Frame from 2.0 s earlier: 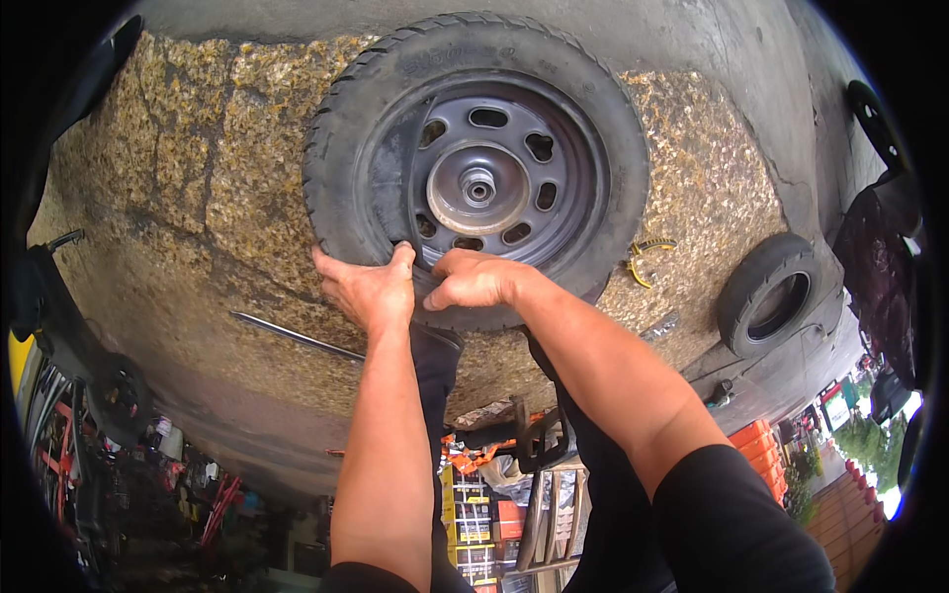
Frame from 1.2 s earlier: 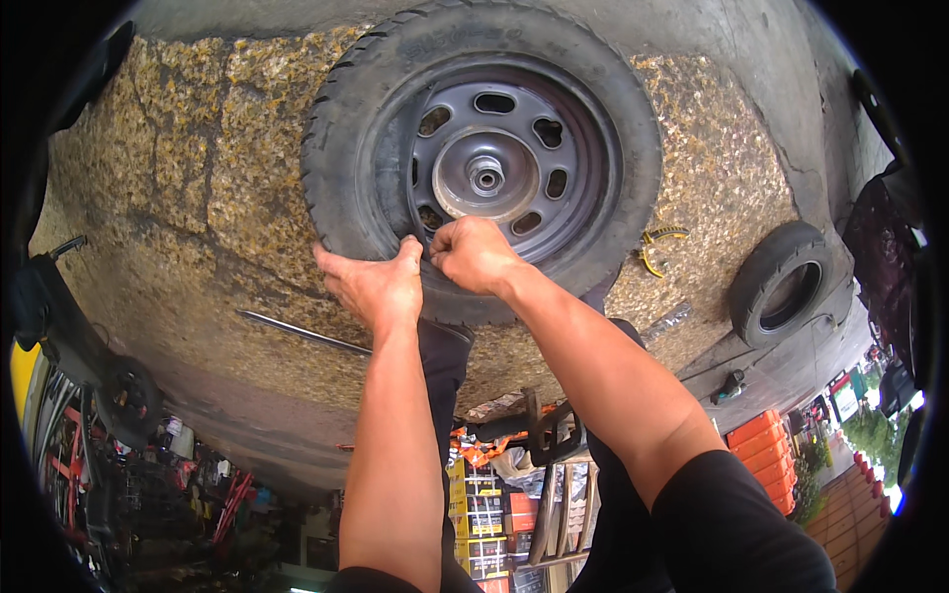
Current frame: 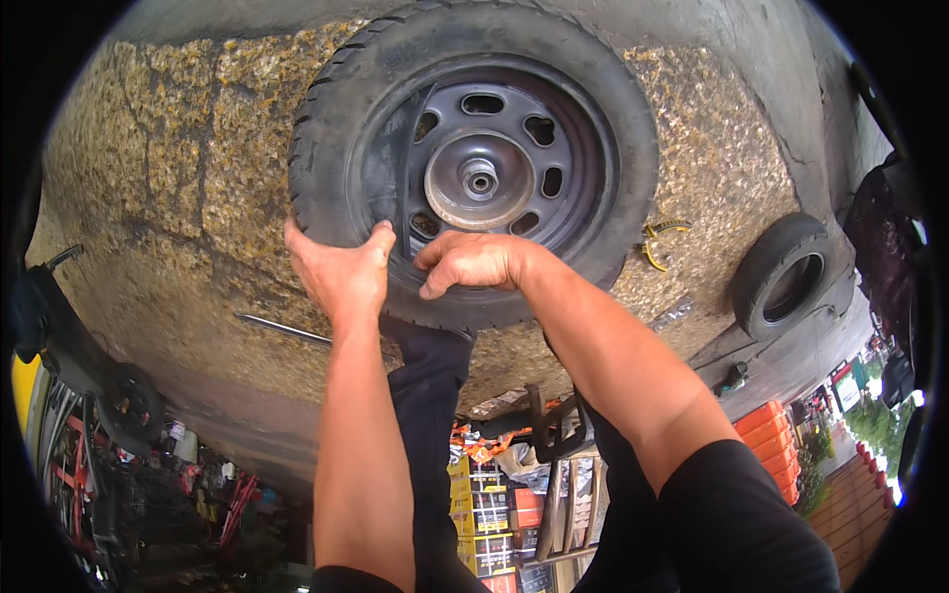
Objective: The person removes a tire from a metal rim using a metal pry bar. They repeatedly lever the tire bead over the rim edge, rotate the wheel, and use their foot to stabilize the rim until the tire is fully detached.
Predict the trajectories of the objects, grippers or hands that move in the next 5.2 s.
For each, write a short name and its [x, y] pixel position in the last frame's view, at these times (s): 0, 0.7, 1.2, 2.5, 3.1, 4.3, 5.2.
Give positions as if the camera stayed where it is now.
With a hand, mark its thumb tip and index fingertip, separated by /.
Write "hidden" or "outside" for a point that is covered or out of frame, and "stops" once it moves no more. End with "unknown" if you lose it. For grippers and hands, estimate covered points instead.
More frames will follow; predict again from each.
left hand: [388, 223]/[286, 222] [382, 230]/[285, 222] [380, 232]/[282, 225] [363, 179]/[267, 128] [354, 179]/[273, 124] [356, 188]/[269, 144] [359, 197]/[279, 146]
right hand: [421, 293]/[419, 282] [410, 267]/[402, 252] [401, 260]/[398, 251] [371, 223]/[380, 199] [382, 139]/[369, 130] [333, 143]/[311, 150] [373, 285]/[374, 275]

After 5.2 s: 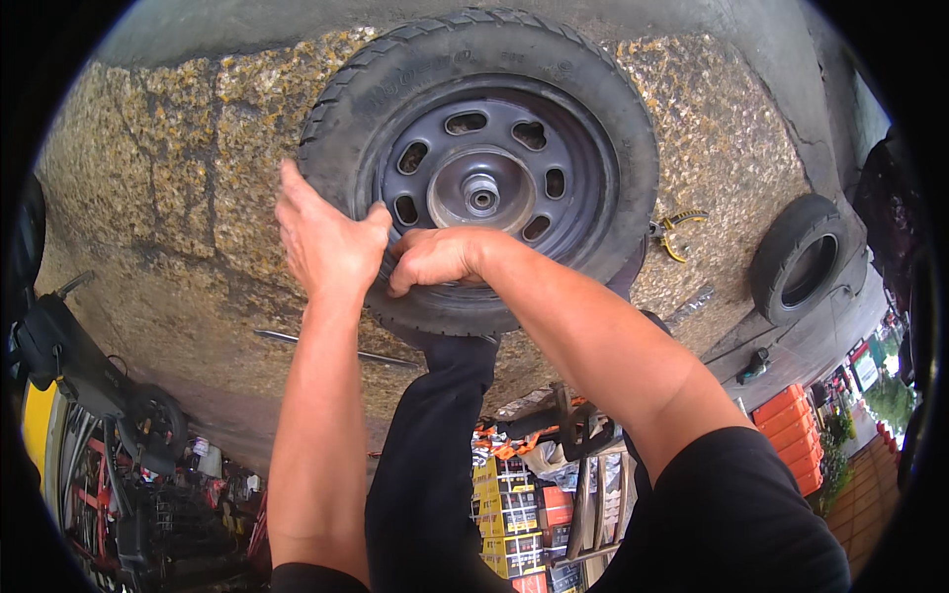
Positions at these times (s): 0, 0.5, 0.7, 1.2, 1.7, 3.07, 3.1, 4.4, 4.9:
left hand: [376, 208]/[289, 161] [387, 302]/[398, 272] [411, 313]/[422, 276] [450, 321]/[445, 299] [447, 315]/[447, 305] [451, 326]/[454, 295] [451, 327]/[454, 296] [479, 298]/[482, 288] [481, 307]/[479, 293]
right hand: [396, 296]/[395, 284] [413, 284]/[403, 269] [466, 301]/[459, 282] [500, 303]/[496, 294] [507, 309]/[506, 295] [503, 319]/[491, 303] [505, 319]/[491, 302] [611, 303]/[614, 273] [469, 272]/[481, 265]

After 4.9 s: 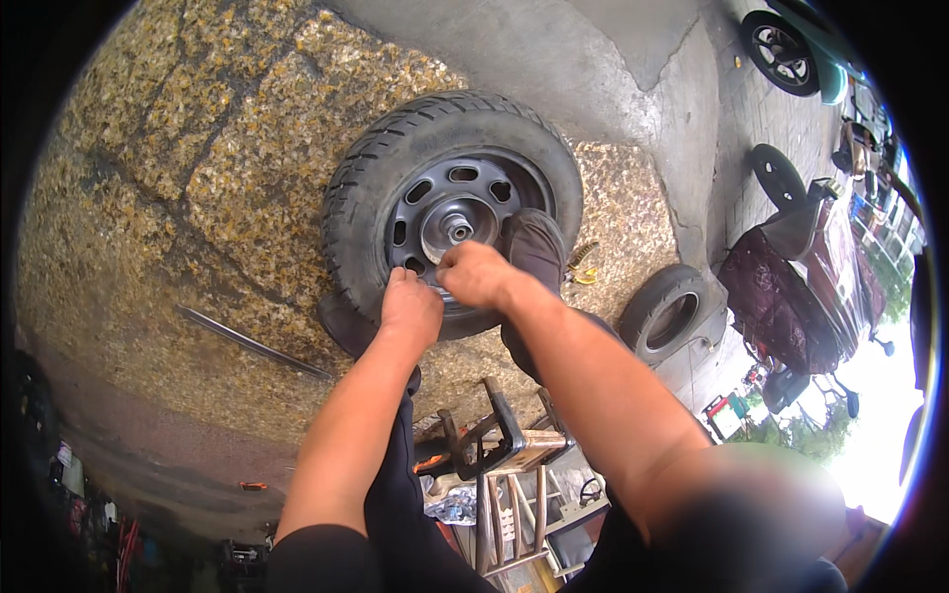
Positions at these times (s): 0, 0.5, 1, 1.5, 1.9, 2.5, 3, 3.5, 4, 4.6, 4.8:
wheel with black tire and grey metal rim: [457, 221] [453, 221] [454, 221] [451, 221] [446, 222] [441, 221] [437, 221] [434, 220] [451, 219] [446, 221] [440, 221]
left hand: [422, 317]/[418, 306] [372, 285]/[359, 252] [313, 210]/[339, 209] [405, 249]/[412, 225] [367, 265]/[363, 246] [360, 269]/[359, 250] [354, 274]/[353, 255] [360, 271]/[356, 255] [358, 272]/[363, 247] [364, 272]/[375, 243] [360, 283]/[364, 256]
right hand: [437, 278]/[440, 277] [391, 278]/[390, 277] [385, 293]/[377, 281] [372, 287]/[363, 280] [358, 286]/[357, 290] [360, 292]/[357, 293] [358, 287]/[358, 288] [355, 289]/[348, 284] [405, 205]/[386, 186] [370, 186]/[370, 193] [414, 206]/[400, 203]

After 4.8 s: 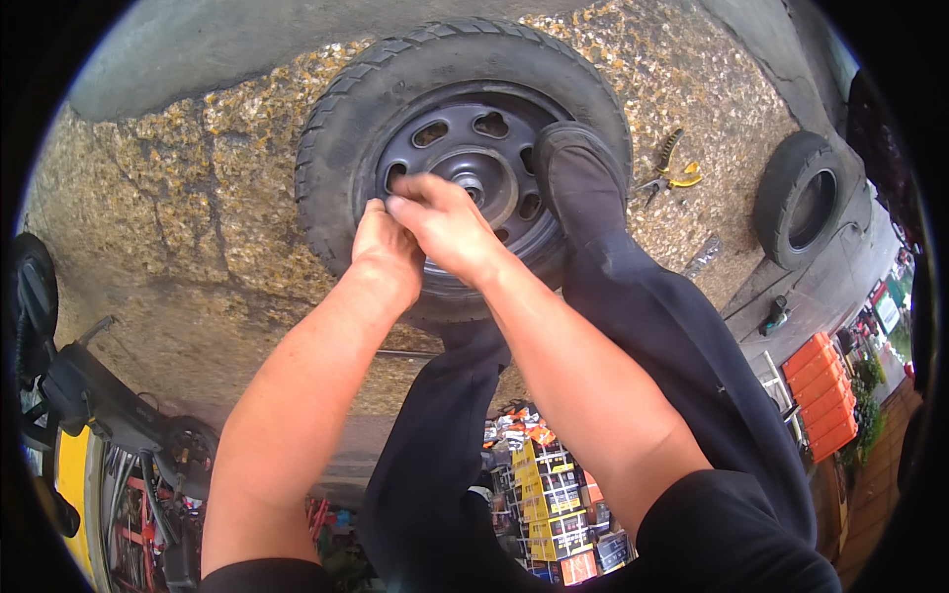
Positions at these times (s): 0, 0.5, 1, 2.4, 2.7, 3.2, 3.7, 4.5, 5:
left hand: [397, 285]/[400, 252] [394, 293]/[389, 264] [395, 299]/[389, 268] [418, 325]/[408, 305] [424, 321]/[419, 305] [436, 325]/[432, 303] [447, 324]/[441, 313] [447, 319]/[439, 301] [456, 323]/[442, 294]
right hand: [394, 199]/[397, 193] [408, 288]/[417, 280] [412, 296]/[420, 286] [480, 309]/[479, 299] [480, 313]/[482, 299] [484, 321]/[487, 297] [485, 306]/[490, 294] [476, 284]/[476, 273] [448, 268]/[414, 248]

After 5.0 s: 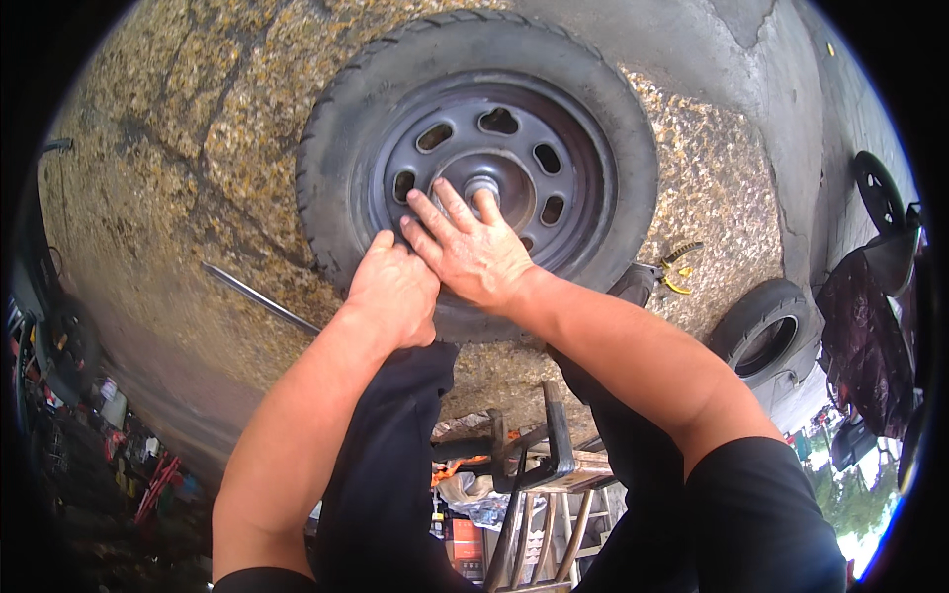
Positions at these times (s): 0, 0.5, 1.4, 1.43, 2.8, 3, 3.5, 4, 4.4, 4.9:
wheel with black tire and grey metal rim: [479, 181] [477, 182] [471, 173] [471, 169] [472, 159] [474, 159] [476, 161] [481, 162] stops
left hand: [414, 321]/[410, 285] [417, 316]/[414, 278] [366, 214]/[271, 189] [363, 210]/[271, 184] [422, 253]/[322, 279] [427, 256]/[328, 276] [346, 252]/[349, 230] [369, 251]/[358, 240] [376, 253]/[362, 241] [378, 253]/[365, 239]
right hand: [434, 258]/[410, 221] [436, 261]/[411, 221] [411, 259]/[381, 231] [411, 257]/[380, 227] [432, 239]/[409, 228] [447, 250]/[418, 243] [434, 263]/[394, 250] [455, 258]/[420, 242] [459, 254]/[429, 238] [488, 261]/[462, 249]

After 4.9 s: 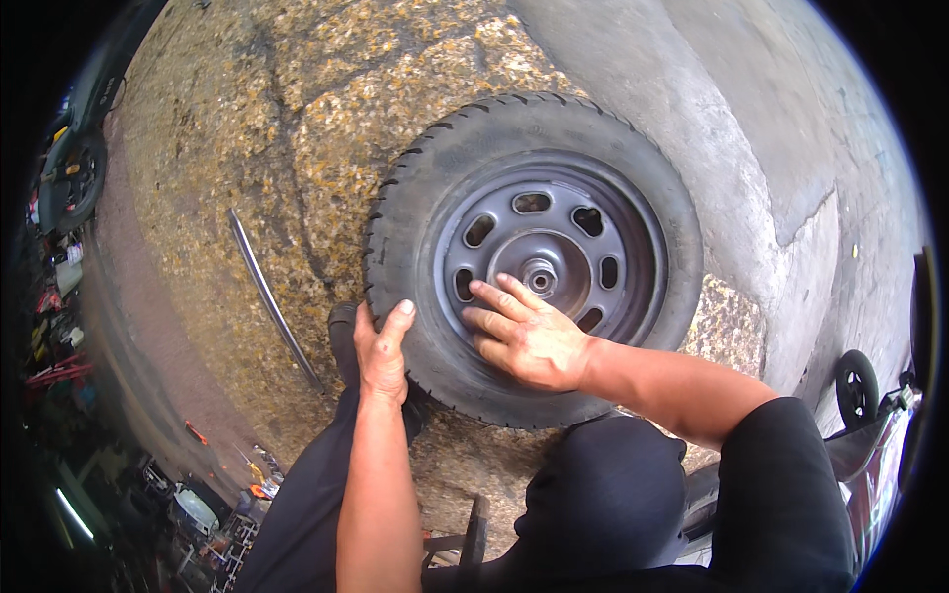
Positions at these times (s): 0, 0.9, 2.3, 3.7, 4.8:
left hand: [406, 302]/[393, 284] [436, 302]/[346, 285] [420, 249]/[370, 158] [424, 268]/[356, 198] [283, 278]/[279, 272]
right hand: [498, 359]/[480, 337] [515, 391]/[510, 374] [455, 330]/[449, 309] [507, 409]/[507, 383] [407, 395]/[422, 367]

